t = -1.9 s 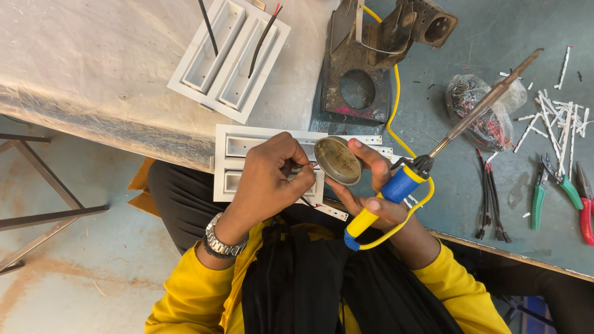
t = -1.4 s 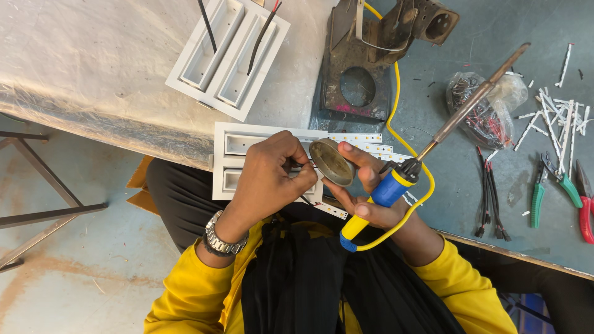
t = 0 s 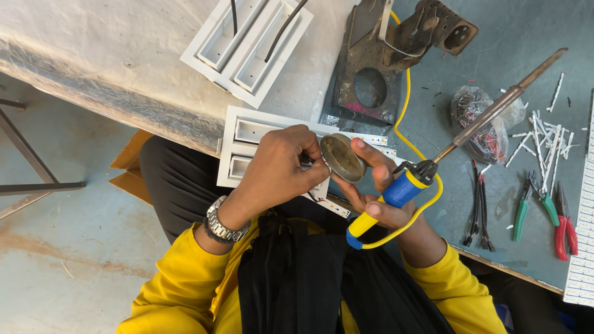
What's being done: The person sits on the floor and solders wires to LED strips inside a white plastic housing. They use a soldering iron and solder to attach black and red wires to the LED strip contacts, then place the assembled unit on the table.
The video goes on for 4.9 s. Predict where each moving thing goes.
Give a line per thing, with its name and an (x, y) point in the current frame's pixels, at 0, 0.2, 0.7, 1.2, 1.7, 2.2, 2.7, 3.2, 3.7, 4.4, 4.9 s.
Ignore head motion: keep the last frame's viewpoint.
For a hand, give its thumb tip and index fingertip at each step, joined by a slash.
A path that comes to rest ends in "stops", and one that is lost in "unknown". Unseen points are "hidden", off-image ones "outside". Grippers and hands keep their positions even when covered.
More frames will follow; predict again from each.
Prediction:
yellow and blue soldering iron: (411, 182) (408, 181) (414, 177) (419, 171) (418, 177) (418, 179) (417, 178) (421, 173) (424, 176) (424, 173) (458, 114)
round metal flux tin: (343, 158) (341, 158) (343, 155) (344, 153) (343, 157) (348, 157) (346, 157) (349, 154) (352, 158) (353, 157) (388, 117)
right hand: (368, 202)/(370, 156) (366, 203)/(375, 165) (358, 195)/(381, 177) (368, 188)/(366, 147) (347, 190)/(379, 185) (374, 201)/(370, 153) (365, 197)/(385, 168) (352, 185)/(383, 183) (345, 185)/(382, 193) (348, 181)/(376, 184) (367, 135)/(431, 114)

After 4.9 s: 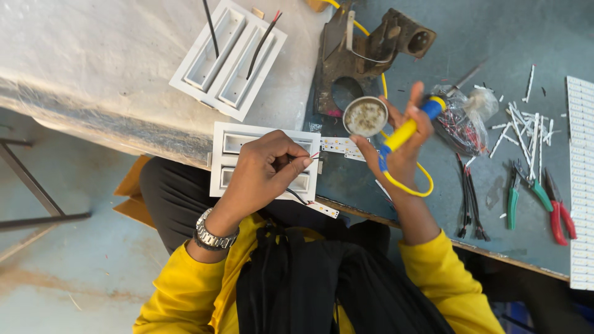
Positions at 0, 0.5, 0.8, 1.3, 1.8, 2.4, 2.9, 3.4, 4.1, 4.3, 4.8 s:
yellow and blue soldering iron: (431, 109) (430, 118) (394, 143) (412, 138) (372, 141) (344, 125) (345, 129) (401, 179) (423, 203) (393, 206) (372, 202)
white LED strip: (360, 153) (360, 153) (360, 153) (359, 158) (318, 179) (311, 164) stops
black cable with red and black wire ends: (299, 161) (286, 167) (281, 174) (292, 172) (261, 175) (271, 151) stops
left hand: (306, 161)/(303, 158) (294, 168)/(294, 163) (289, 175)/(290, 169) (297, 176)/(303, 166) (270, 174)/(265, 168) (284, 180)/(283, 175) (280, 186)/(283, 176) (274, 187)/(280, 177) (273, 188)/(274, 182) stops
right hand: (350, 137)/(405, 111) (360, 138)/(397, 122) (363, 168)/(376, 159) (368, 166)/(392, 153) (339, 181)/(355, 166) (311, 169)/(322, 148) (310, 171)/(325, 152) (386, 211)/(392, 196) (443, 209)/(444, 197) (400, 209)/(402, 197) (376, 202)/(377, 191)

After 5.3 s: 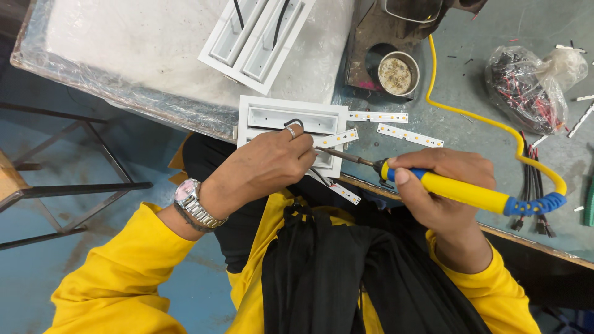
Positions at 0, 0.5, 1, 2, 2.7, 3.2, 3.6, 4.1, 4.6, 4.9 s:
yellow and blue soldering iron: (394, 172) (519, 159) (537, 140) (501, 126) (530, 145) (411, 169) (399, 166) (413, 165) (454, 135) (409, 135)
white LED strip: (335, 139) (334, 140) (321, 145) (323, 145) (329, 143) (336, 140) stops
black cable with red and black wire ends: (296, 122) (293, 123) (284, 128) (286, 128) (288, 127) (296, 123) stops
left hand: (297, 162)/(298, 158) (292, 162)/(293, 160) (276, 168)/(294, 155) (277, 167)/(294, 155) (283, 165)/(292, 157) (297, 164)/(298, 160) (298, 164)/(300, 158) (297, 165)/(297, 161) (297, 160)/(300, 155) (307, 161)/(310, 151)
right hand: (397, 167)/(400, 161) (551, 153)/(549, 156) (557, 134)/(549, 133) (516, 117)/(510, 115) (559, 139)/(558, 138) (419, 167)/(419, 162) (405, 161)/(405, 155) (421, 159)/(419, 155) (460, 165)/(458, 136) (397, 163)/(402, 136)

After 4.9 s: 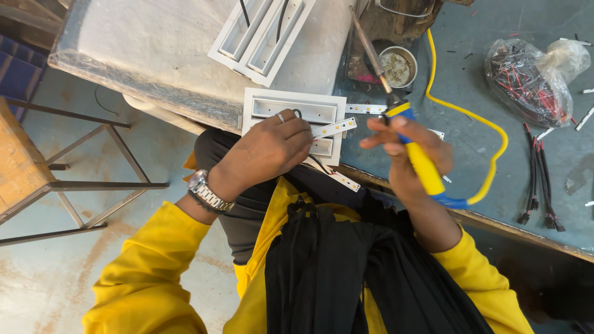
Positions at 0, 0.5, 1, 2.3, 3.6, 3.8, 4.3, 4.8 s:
yellow and blue soldering iron: (403, 119) (360, 109) (362, 109) (398, 165) (397, 159) (399, 156) (405, 155) (396, 155)
right hand: (391, 146)/(396, 120) (332, 138)/(337, 120) (332, 138)/(340, 120) (399, 162)/(400, 154) (398, 157)/(401, 148) (403, 153)/(403, 146) (409, 152)/(408, 146) (399, 152)/(400, 144)

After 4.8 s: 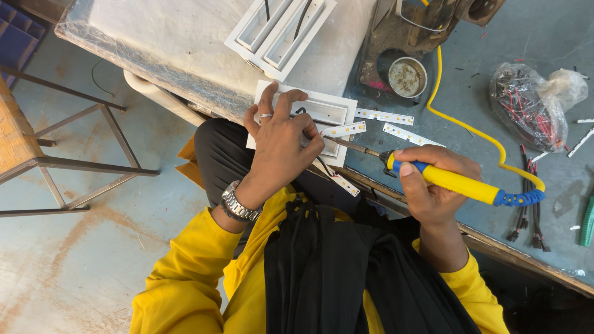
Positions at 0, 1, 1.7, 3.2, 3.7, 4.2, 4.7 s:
yellow and blue soldering iron: (400, 165) (418, 161) (405, 136) (388, 116) (376, 122) (364, 125) (367, 125)
white LED strip: (343, 131) (341, 132) (345, 114) (336, 129) (329, 140) (322, 141) (323, 142)
black cable with red and black wire ends: (302, 110) (302, 112) (300, 131) hidden (298, 141) (292, 144) (292, 144)
right hand: (404, 162)/(405, 155) (423, 168)/(426, 152) (364, 151)/(388, 143) (348, 141)/(370, 124) (340, 143)/(360, 127) (334, 143)/(350, 131) (336, 143)/(352, 130)

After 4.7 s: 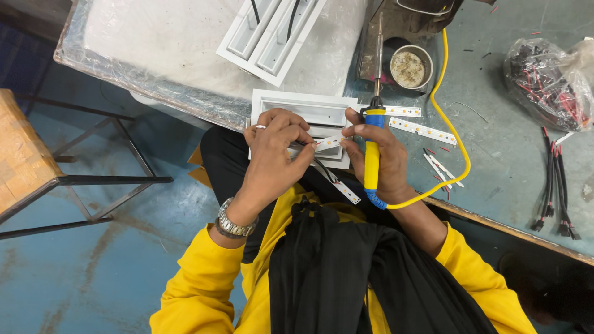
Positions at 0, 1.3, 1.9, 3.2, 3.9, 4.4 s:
yellow and blue soldering iron: (375, 121) (375, 125) (376, 126) (404, 174) (412, 180) (395, 179)
black cable with red and black wire ends: (297, 147) (301, 141) stops
right hand: (343, 142)/(359, 128) (342, 144)/(361, 131) (342, 144)/(361, 131) (408, 174)/(408, 163) (413, 182)/(411, 172) (394, 179)/(394, 174)

